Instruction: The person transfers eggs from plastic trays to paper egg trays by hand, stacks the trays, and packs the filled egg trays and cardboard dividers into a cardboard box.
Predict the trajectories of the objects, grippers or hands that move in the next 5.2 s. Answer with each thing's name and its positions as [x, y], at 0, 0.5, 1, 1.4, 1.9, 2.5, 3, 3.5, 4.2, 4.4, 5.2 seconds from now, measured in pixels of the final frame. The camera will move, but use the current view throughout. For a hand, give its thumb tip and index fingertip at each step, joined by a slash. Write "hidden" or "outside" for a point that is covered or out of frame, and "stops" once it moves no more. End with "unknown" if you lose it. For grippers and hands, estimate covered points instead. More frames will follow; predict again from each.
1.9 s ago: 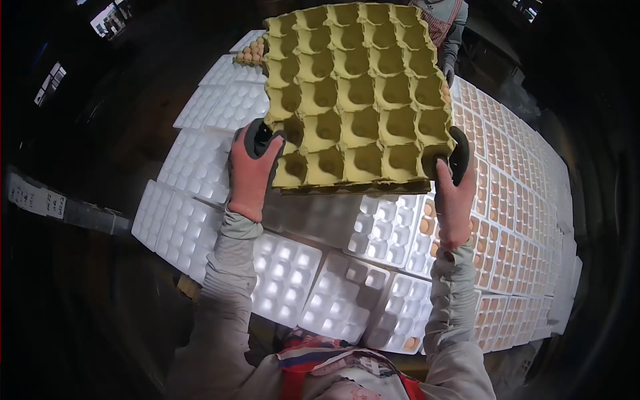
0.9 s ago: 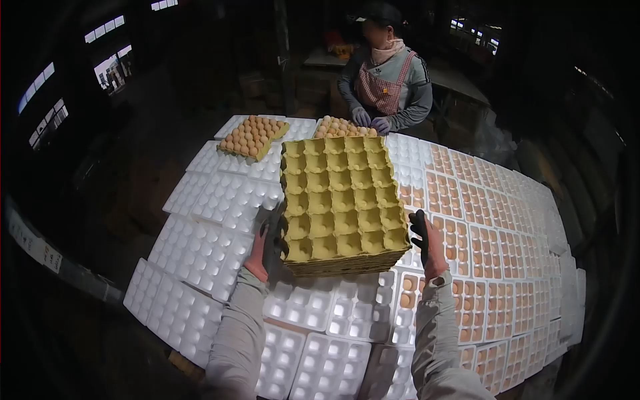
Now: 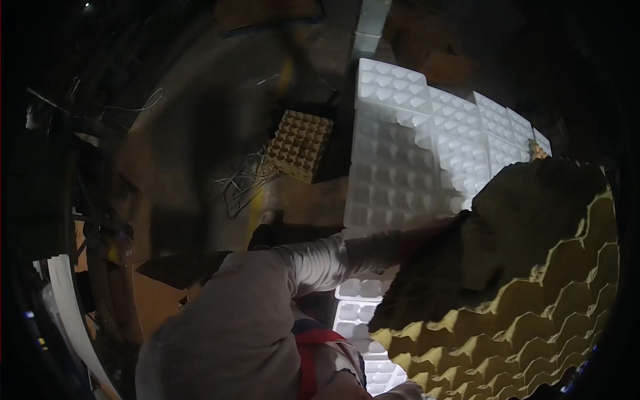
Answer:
yellow paper egg tray: [520, 335] [260, 203] [298, 123] [297, 118] stops
stack of empty yellow paper egg trays: [490, 255] [284, 143] [297, 127] stops
short stack of paper trays with eggs: hidden hidden hidden hidden [171, 343] [192, 337] [196, 330] [198, 329] [195, 328] [187, 332] [208, 370]
left hand: [451, 218]/[462, 225] [219, 156]/[227, 160] [265, 119]/[268, 124] [282, 120]/[280, 124] [280, 180]/[285, 180] [214, 342]/[220, 336] [227, 333]/[233, 327] [225, 339]/[230, 332] [220, 338]/[218, 334] [217, 336]/[219, 333] [214, 370]/[240, 359]
right hand: [416, 339]/[430, 339] [320, 216]/[338, 212] [318, 132]/[336, 132] [314, 133]/[330, 132] [234, 274]/[243, 283] [177, 321]/[182, 319] [178, 326]/[182, 324] [180, 323]/[186, 322] [174, 328]/[180, 328] [166, 338]/[173, 339] [250, 384]/[262, 375]

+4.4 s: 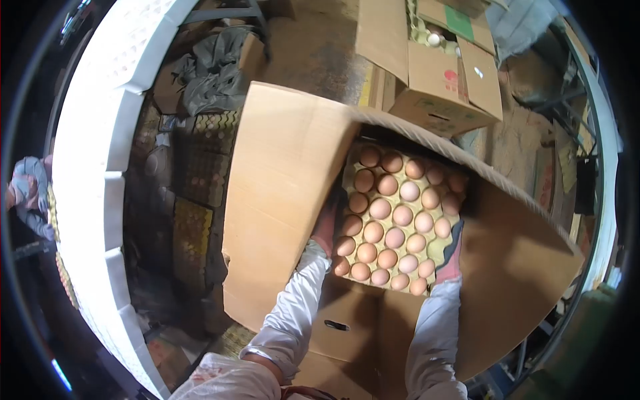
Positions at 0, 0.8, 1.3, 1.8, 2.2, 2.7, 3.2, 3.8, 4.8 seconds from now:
short stack of paper trays with eggs: [400, 220] [152, 327] [83, 332] [103, 314] stops
handful of brown eggs: hidden hidden hidden [62, 302] [62, 302] [64, 318] [69, 320] [45, 199] hidden
pair of brown eggs: hidden hidden hidden [84, 324] [84, 324] [86, 330] [90, 343] [43, 249] [42, 211]
left hand: [336, 202]/[340, 197] [118, 355]/[130, 320] [80, 358]/[92, 348] [99, 349]/[103, 348] [72, 304]/[64, 293] [78, 333]/[86, 341] [86, 345]/[88, 345] [45, 261]/[40, 249] [34, 237]/[34, 232]
right hand: [456, 218]/[443, 205] [100, 279]/[113, 268] [78, 336]/[86, 333] [65, 284]/[72, 274] [60, 289]/[57, 290] [60, 312]/[61, 309] [71, 325]/[70, 319] [42, 195]/[49, 193] [43, 204]/[43, 202]

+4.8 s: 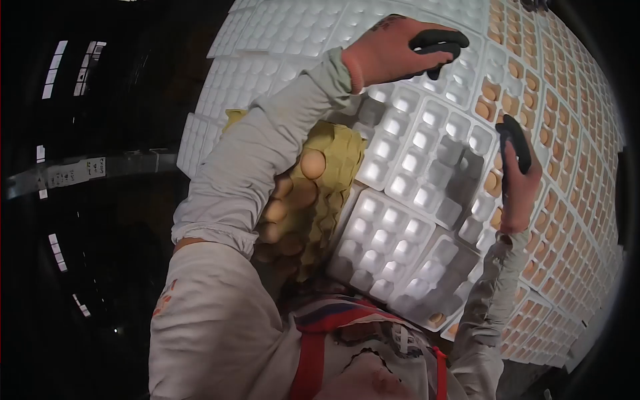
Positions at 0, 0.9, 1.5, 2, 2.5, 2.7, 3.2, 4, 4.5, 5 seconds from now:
handful of brown eggs: hidden [306, 194] [320, 170] [455, 156] [464, 144] [464, 144] [464, 144] [464, 144] [464, 144] hidden
pair of brown eggs: hidden [260, 156] [264, 140] [428, 129] stops
pair of brown eggs: hidden hidden hidden hidden hidden hidden [206, 164] [195, 191] [295, 208] [453, 181]
handful of brown eggs: hidden hidden hidden hidden hidden hidden [254, 158] [255, 200] [434, 201] [429, 198]
left hand: [443, 65]/[453, 46] [253, 189]/[253, 168] [256, 167]/[262, 140] [411, 142]/[433, 127] [457, 118]/[472, 92] [239, 106]/[248, 79] [198, 172]/[202, 149] [203, 205]/[209, 178] [278, 238]/[293, 209] [452, 189]/[471, 174]
right hand: [502, 146]/[505, 127] [304, 213]/[294, 176] [324, 160]/[308, 152] [454, 156]/[471, 139] [475, 138]/[494, 126] [327, 145]/[329, 116] [219, 170]/[223, 149] [240, 215]/[250, 194] [428, 212]/[449, 194] [483, 208]/[504, 193]

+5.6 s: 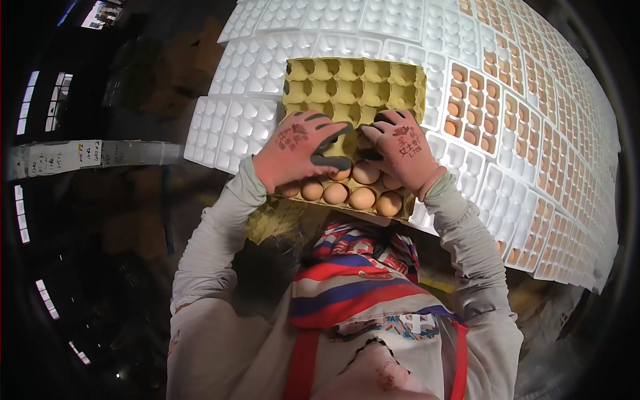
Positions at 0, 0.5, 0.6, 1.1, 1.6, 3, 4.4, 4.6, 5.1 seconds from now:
pair of brown eggs: [335, 168] [289, 140] [281, 164] [313, 173] [422, 185] hidden hidden hidden hidden
handful of brown eggs: [380, 175] [389, 177] [398, 174] [376, 171] [531, 172] hidden hidden hidden hidden
handful of brown eggs: hidden hidden hidden hidden hidden [334, 179] [461, 210] [518, 234] [547, 215]
pair of brown eggs: hidden hidden hidden hidden hidden [315, 182] [272, 171] [440, 193] [520, 200]
left hand: [336, 166]/[348, 124] [275, 139]/[297, 126] [276, 151]/[293, 144] [322, 198]/[331, 161] [414, 219]/[433, 186] [421, 218]/[427, 196] [247, 155]/[272, 139] [408, 160]/[435, 157] [522, 196]/[531, 179]
right hand: [376, 159]/[367, 125] [397, 190]/[394, 165] [405, 185]/[402, 151] [399, 169]/[394, 157] [530, 175]/[532, 168] [473, 202]/[476, 175] [479, 211]/[449, 194] [513, 232]/[519, 223] [541, 207]/[549, 198]

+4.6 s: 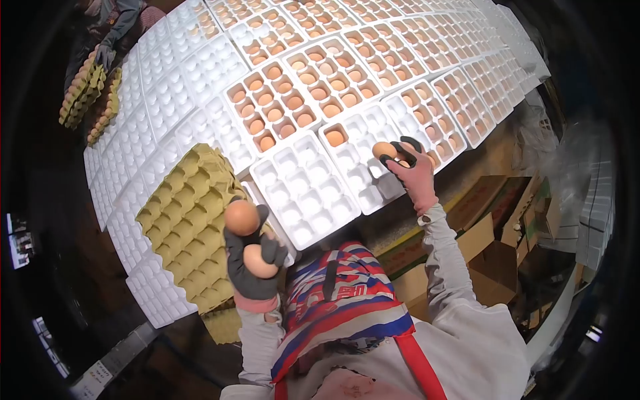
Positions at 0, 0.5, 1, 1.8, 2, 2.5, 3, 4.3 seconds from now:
open cardboard box: [475, 260] [475, 260] [475, 260] [447, 292] [457, 289] hidden hidden hidden
handful of brown eggs: [395, 156] [415, 101] hidden hidden hidden hidden hidden hidden
pair of brown eggs: [250, 238] [379, 120] [403, 121] hidden hidden hidden hidden hidden
left hand: [214, 238]/[233, 210] [377, 116]/[369, 94] [383, 124]/[382, 108] [383, 311]/[368, 286] [405, 327]/[399, 299] [260, 370]/[248, 353] [172, 325]/[161, 314] [216, 348]/[212, 347]
right hand: [388, 160]/[391, 143] [402, 102]/[403, 86] [457, 190]/[473, 184] [422, 293]/[422, 286] [411, 297]/[410, 285] unknown

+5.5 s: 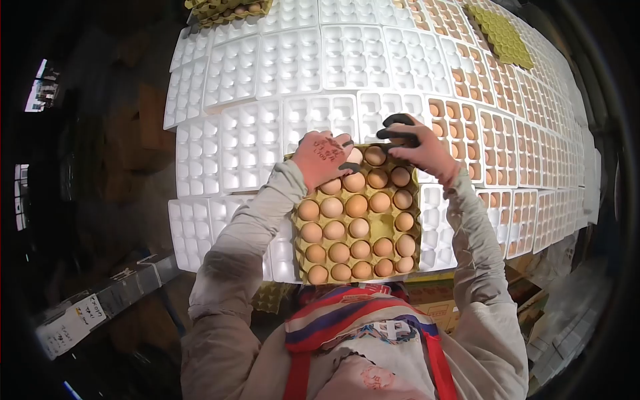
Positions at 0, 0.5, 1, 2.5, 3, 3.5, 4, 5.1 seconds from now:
handful of brown eggs: [392, 150] [446, 104] [438, 74] hidden hidden hidden hidden hidden
pair of brown eggs: [348, 157] [357, 168] [409, 72] hidden hidden hidden hidden hidden
pair of brown eggs: hidden hidden hidden [370, 187] [377, 224] [441, 210] hidden hidden
handful of brown eggs: hidden hidden hidden [408, 220] [475, 236] [466, 217] hidden hidden
pair of brown eggs: hidden hidden hidden hidden [303, 182] [303, 182] [303, 182] [268, 242]
handful of brown eggs: hidden hidden hidden hidden hidden hidden [371, 215] [347, 213]
left hand: [347, 170]/[346, 143] [358, 193]/[362, 167] [407, 72]/[416, 63] [375, 210]/[379, 187] [379, 248]/[384, 231] [443, 216]/[446, 205] [330, 196]/[294, 180] [271, 223]/[267, 214]
right hand: [395, 155]/[388, 132] [460, 95]/[436, 88] [437, 62]/[440, 49] [411, 234]/[410, 213] [481, 234]/[474, 223] [472, 203]/[477, 188] [403, 211]/[402, 183] [361, 210]/[351, 199]

